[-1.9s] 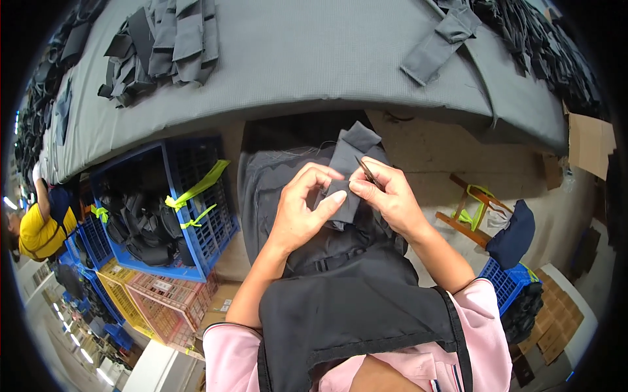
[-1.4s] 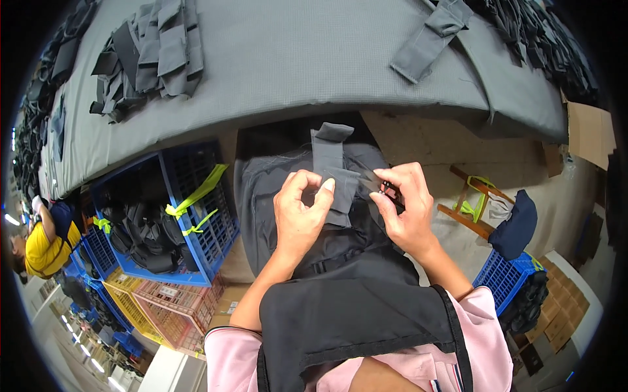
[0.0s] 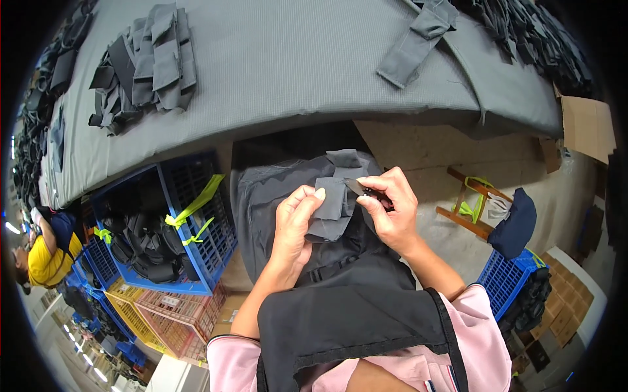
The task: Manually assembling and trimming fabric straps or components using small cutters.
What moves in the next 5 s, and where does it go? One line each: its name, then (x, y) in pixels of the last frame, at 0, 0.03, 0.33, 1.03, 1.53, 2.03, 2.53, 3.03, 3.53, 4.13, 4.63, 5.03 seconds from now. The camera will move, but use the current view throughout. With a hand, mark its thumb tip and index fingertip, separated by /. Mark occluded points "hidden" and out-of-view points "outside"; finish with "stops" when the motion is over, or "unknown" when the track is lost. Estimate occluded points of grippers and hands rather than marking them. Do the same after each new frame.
small black thread snips: (369, 192) (369, 192) (380, 196) (358, 196) (371, 206) (347, 169) (377, 214) (370, 215) (373, 219) (357, 223) stops
grey fabric strap: (334, 196) (333, 196) (334, 194) (334, 193) (333, 194) (337, 204) (334, 206) (333, 207) (334, 209) stops
left hand: (322, 191)/(318, 203) (322, 191)/(318, 203) (325, 194)/(320, 203) (336, 202)/(327, 203) (329, 190)/(322, 203) (332, 193)/(338, 207) (325, 186)/(335, 190) (325, 190)/(339, 184) (327, 189)/(318, 209) (330, 194)/(313, 216) (332, 193)/(317, 215) (332, 194)/(320, 215)
right hand: (360, 197)/(363, 180) (360, 196)/(363, 180) (369, 199)/(372, 184) (359, 203)/(360, 188) (365, 215)/(363, 188) (335, 180)/(336, 185) (369, 221)/(373, 204) (363, 223)/(361, 207) (365, 222)/(367, 207) (355, 230)/(357, 215) stops

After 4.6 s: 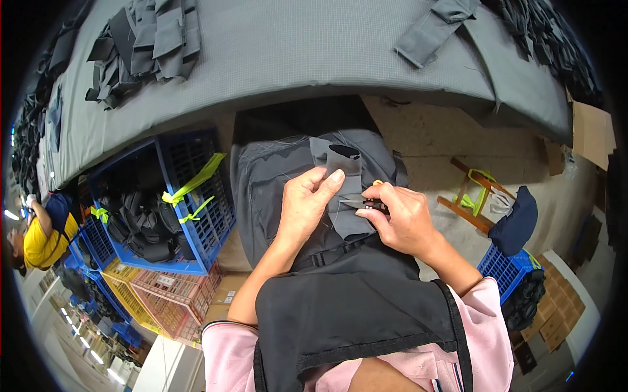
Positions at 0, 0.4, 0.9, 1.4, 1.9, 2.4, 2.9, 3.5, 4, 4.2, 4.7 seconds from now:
small black thread snips: (365, 204) (361, 204) (393, 190) (406, 153) (402, 109) (395, 65) (381, 82) (361, 94) (368, 90) (365, 98) (373, 101)
grey fabric strap: (344, 191) (343, 192) (332, 173) (280, 141) (168, 15) stops
grey fabric strap: (437, 25) (437, 25) (437, 25) (437, 25) (428, 21) (350, 41) (341, 71) (330, 73) (335, 89) (331, 97) (341, 93)
left hand: (340, 172)/(323, 195) (340, 174)/(326, 195) (300, 162)/(318, 185) (267, 162)/(256, 163) (163, 69)/(147, 54) (381, 80)/(350, 42) (361, 124)/(342, 76) (311, 107)/(297, 67) (309, 95)/(312, 87) (307, 98)/(310, 98) (323, 100)/(322, 90)
right hand: (362, 211)/(373, 199) (357, 212)/(368, 199) (373, 193)/(379, 176) (404, 122)/(392, 116) (423, 27)/(442, 30) (380, 69)/(364, 64) (343, 96)/(355, 90) (352, 102)/(355, 77) (355, 109)/(348, 80) (352, 115)/(344, 91) (363, 117)/(357, 77)

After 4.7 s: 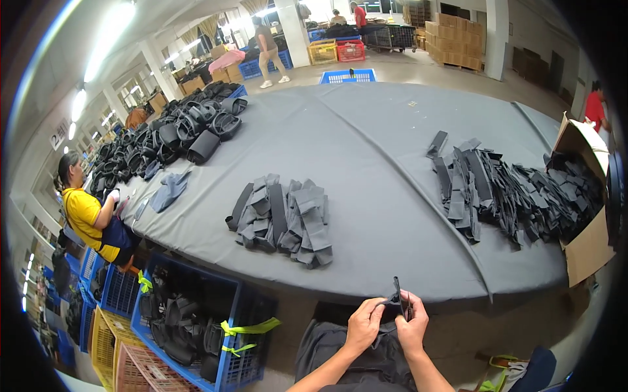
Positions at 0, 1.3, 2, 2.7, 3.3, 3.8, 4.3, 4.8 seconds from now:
small black thread snips: (408, 309) (387, 327) (386, 323) (391, 318) (382, 314) (376, 310) (386, 291) (385, 291)
grey fabric strap: (392, 304) (372, 324) (376, 322) (371, 321) (368, 320) (349, 299) (366, 300) (347, 290)
left hand: (383, 306)/(383, 301) (368, 305)/(375, 321) (371, 307)/(375, 316) (363, 298)/(366, 313) (360, 295)/(363, 310) (339, 282)/(343, 288) (365, 308)/(362, 290) (334, 269)/(345, 281)
right hand: (401, 318)/(402, 295) (390, 334)/(389, 318) (390, 327)/(387, 317) (385, 323)/(383, 313) (380, 319)/(380, 311) (361, 305)/(365, 303) (378, 298)/(385, 290) (372, 292)/(379, 283)

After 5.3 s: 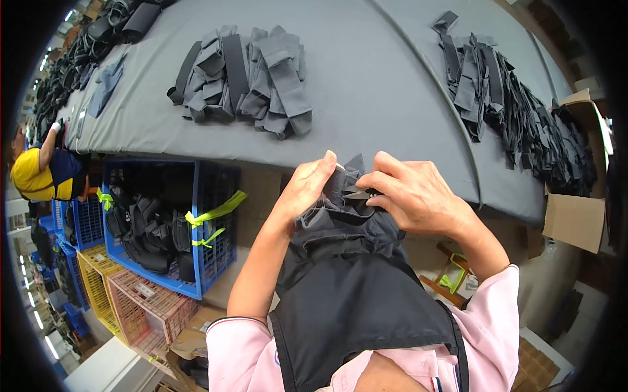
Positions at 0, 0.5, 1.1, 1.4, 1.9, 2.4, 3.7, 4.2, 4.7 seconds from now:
small black thread snips: (364, 194) (359, 192) (376, 189) (374, 196) (377, 184) (375, 195) (361, 200) stops
grey fabric strap: (342, 190) (342, 188) (352, 169) (351, 163) (343, 163) (349, 165) (343, 168) stops
left hand: (333, 149)/(343, 181) (337, 148)/(346, 181) (341, 160)/(339, 160) (346, 174)/(342, 151) (347, 197)/(330, 159) (348, 203)/(336, 160) (351, 204)/(335, 167) stops

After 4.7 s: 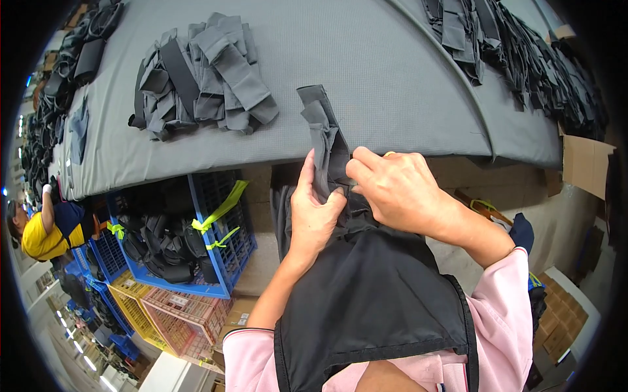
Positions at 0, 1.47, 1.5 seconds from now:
small black thread snips: (354, 184) (357, 209) (358, 215)
grey fabric strap: (328, 152) (300, 166) (300, 165)
left hand: (342, 189)/(317, 150) (287, 161)/(310, 141) (286, 159)/(309, 138)
right hand: (364, 188)/(364, 177) (337, 215)/(340, 198) (340, 221)/(340, 206)

